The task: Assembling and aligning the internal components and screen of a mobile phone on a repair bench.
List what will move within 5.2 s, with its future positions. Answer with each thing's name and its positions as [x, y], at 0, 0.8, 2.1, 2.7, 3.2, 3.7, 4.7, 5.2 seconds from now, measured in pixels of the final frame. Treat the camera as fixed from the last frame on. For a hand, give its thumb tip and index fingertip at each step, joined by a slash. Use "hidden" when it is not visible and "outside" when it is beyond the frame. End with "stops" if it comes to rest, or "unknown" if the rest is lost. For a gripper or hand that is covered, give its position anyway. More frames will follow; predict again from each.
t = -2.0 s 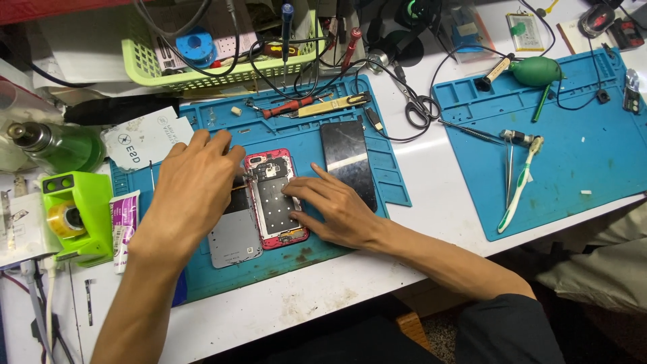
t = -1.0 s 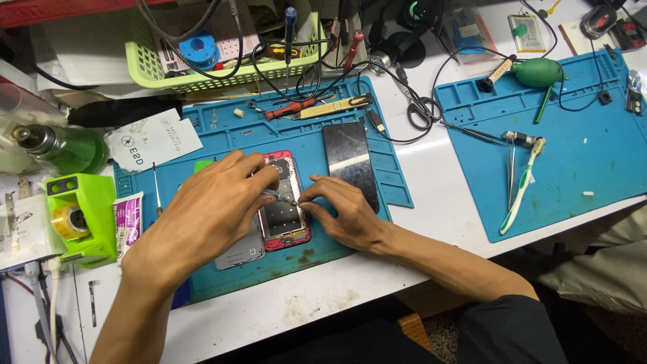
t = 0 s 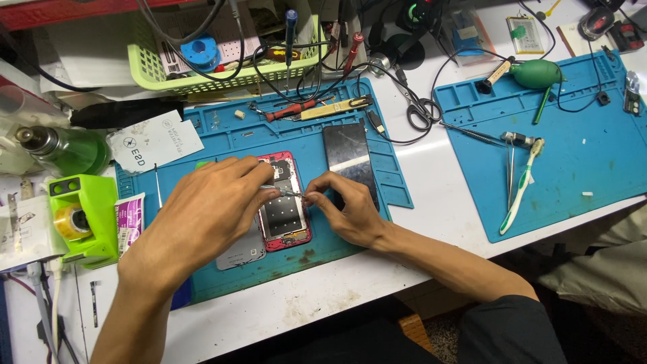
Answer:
small silver precision screwdriver: [279, 192] [281, 189] [288, 180] [288, 179] [262, 177] hidden hidden hidden
left hand: [276, 195]/[257, 195] [275, 194]/[269, 185] [288, 190]/[275, 178] [289, 189]/[276, 172] [267, 186]/[250, 175] [243, 166]/[227, 164] [229, 161]/[237, 145] [228, 158]/[230, 152]
right hand: [309, 197]/[309, 193] [312, 187]/[309, 191] [319, 179]/[317, 181] [322, 175]/[318, 178] [304, 190]/[305, 156] [292, 222]/[288, 204] stops

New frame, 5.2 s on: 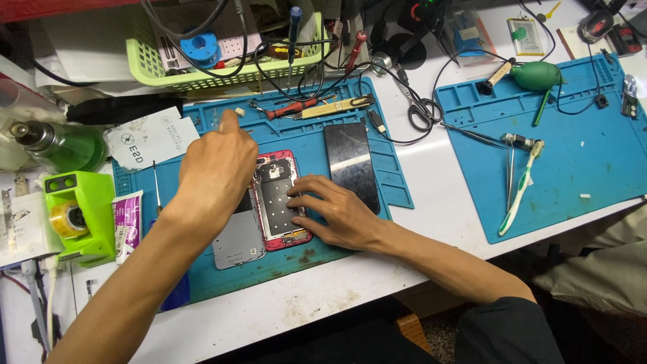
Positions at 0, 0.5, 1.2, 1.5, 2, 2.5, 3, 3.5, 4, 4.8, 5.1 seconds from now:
small silver precision screwdriver: hidden hidden [279, 191] [278, 192] [279, 193] [278, 189] [277, 188] [279, 188] [275, 172] [282, 173] hidden
left hand: [228, 156]/[231, 150] [241, 157]/[249, 153] [268, 189]/[264, 192] [272, 190]/[269, 196] [267, 190]/[270, 195] [268, 191]/[249, 197] [271, 191]/[252, 196] [272, 191]/[253, 195] [274, 167]/[257, 171] [275, 164]/[273, 165] [270, 162]/[276, 156]
right hand: [296, 218]/[289, 207] [296, 219]/[288, 206] [300, 207]/[292, 197] [300, 204]/[294, 197] [302, 201]/[299, 199] [304, 200]/[305, 192] [303, 200]/[305, 192] [303, 200]/[305, 192] [295, 213]/[297, 199] [300, 212]/[297, 200] [301, 212]/[298, 200]

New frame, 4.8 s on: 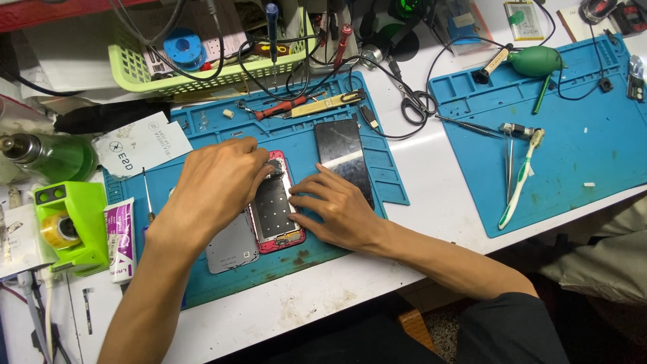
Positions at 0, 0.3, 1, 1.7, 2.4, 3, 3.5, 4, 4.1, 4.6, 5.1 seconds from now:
small silver precision screwdriver: [271, 175] hidden hidden hidden hidden hidden hidden [275, 176] [265, 176] [261, 185] [261, 192]
left hand: [262, 166]/[261, 168] [258, 165]/[264, 158] [284, 159]/[270, 153] [267, 157]/[268, 158] [294, 160]/[276, 159] [278, 153]/[275, 160] [265, 159]/[273, 153] [263, 173]/[265, 164] [256, 178]/[259, 170] [267, 190]/[255, 187] [257, 197]/[242, 200]
right hand: [292, 214]/[288, 202] [293, 214]/[289, 202] [292, 214]/[288, 202] [291, 213]/[289, 201] [291, 213]/[288, 203] [290, 213]/[288, 203] [291, 211]/[288, 200] [296, 201]/[291, 188] [296, 199]/[292, 187] [291, 203]/[293, 196] [295, 203]/[292, 200]

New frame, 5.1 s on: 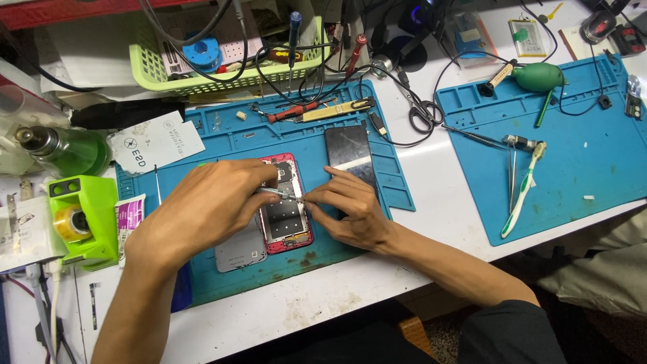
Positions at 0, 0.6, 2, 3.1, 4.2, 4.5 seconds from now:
small silver precision screwdriver: [275, 192] [279, 193] [260, 167] [266, 164] [287, 185] [286, 185]
left hand: [271, 197]/[256, 199] [276, 194]/[257, 199] [259, 157]/[239, 168] [257, 151]/[254, 159] [279, 183]/[267, 189] [277, 184]/[267, 188]
right hand: [306, 205]/[304, 201] [306, 202]/[308, 200] [295, 219]/[293, 202] [299, 217]/[294, 206] [306, 203]/[308, 189] [308, 201]/[311, 190]

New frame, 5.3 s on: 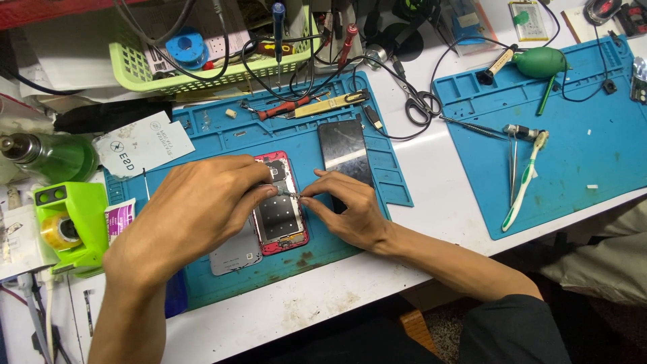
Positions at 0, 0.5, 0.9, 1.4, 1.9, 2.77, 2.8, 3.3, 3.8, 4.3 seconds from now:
small silver precision screwdriver: [279, 192] [282, 197] [267, 184] [247, 170] [251, 168] [242, 164] [242, 164] [245, 165] stops
left hand: [273, 191]/[258, 198] [279, 203]/[257, 207] [267, 192]/[253, 186] [249, 163]/[227, 171] [246, 165]/[234, 165] [230, 163]/[215, 170] [230, 162]/[216, 169] [234, 162]/[221, 168] [236, 163]/[221, 172] [219, 169]/[225, 172]
right hand: [301, 201]/[304, 193] [297, 205]/[301, 195] [290, 218]/[295, 168] [288, 221]/[291, 202] [288, 219]/[291, 201] [292, 212]/[294, 197] stops

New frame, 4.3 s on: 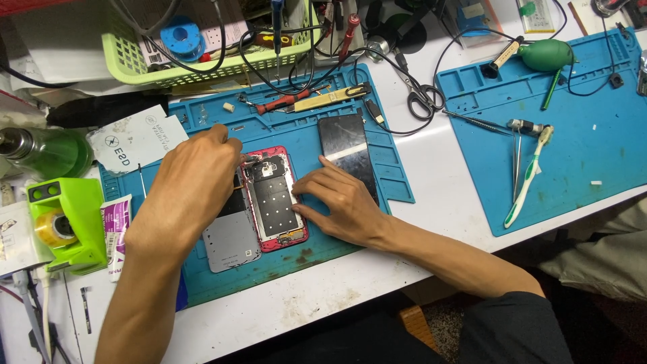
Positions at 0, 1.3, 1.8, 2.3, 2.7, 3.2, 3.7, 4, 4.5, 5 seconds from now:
small silver precision screwdriver: [246, 164] [271, 179] [276, 183] [274, 183] [278, 191] hidden hidden hidden hidden hidden
left hand: [216, 165]/[222, 168] [261, 182]/[248, 182] [269, 191]/[257, 189] [268, 190]/[259, 186] [274, 191]/[256, 195] [243, 159]/[220, 174] [242, 155]/[225, 167] [246, 156]/[229, 164] [266, 153]/[237, 140] [242, 147]/[245, 140]
right hand: [292, 210]/[294, 194] [295, 201]/[297, 186] [298, 198]/[299, 189] [300, 198]/[300, 189] [297, 201]/[299, 193] [290, 214]/[290, 185] [291, 214]/[292, 192] [291, 213]/[292, 192] stops

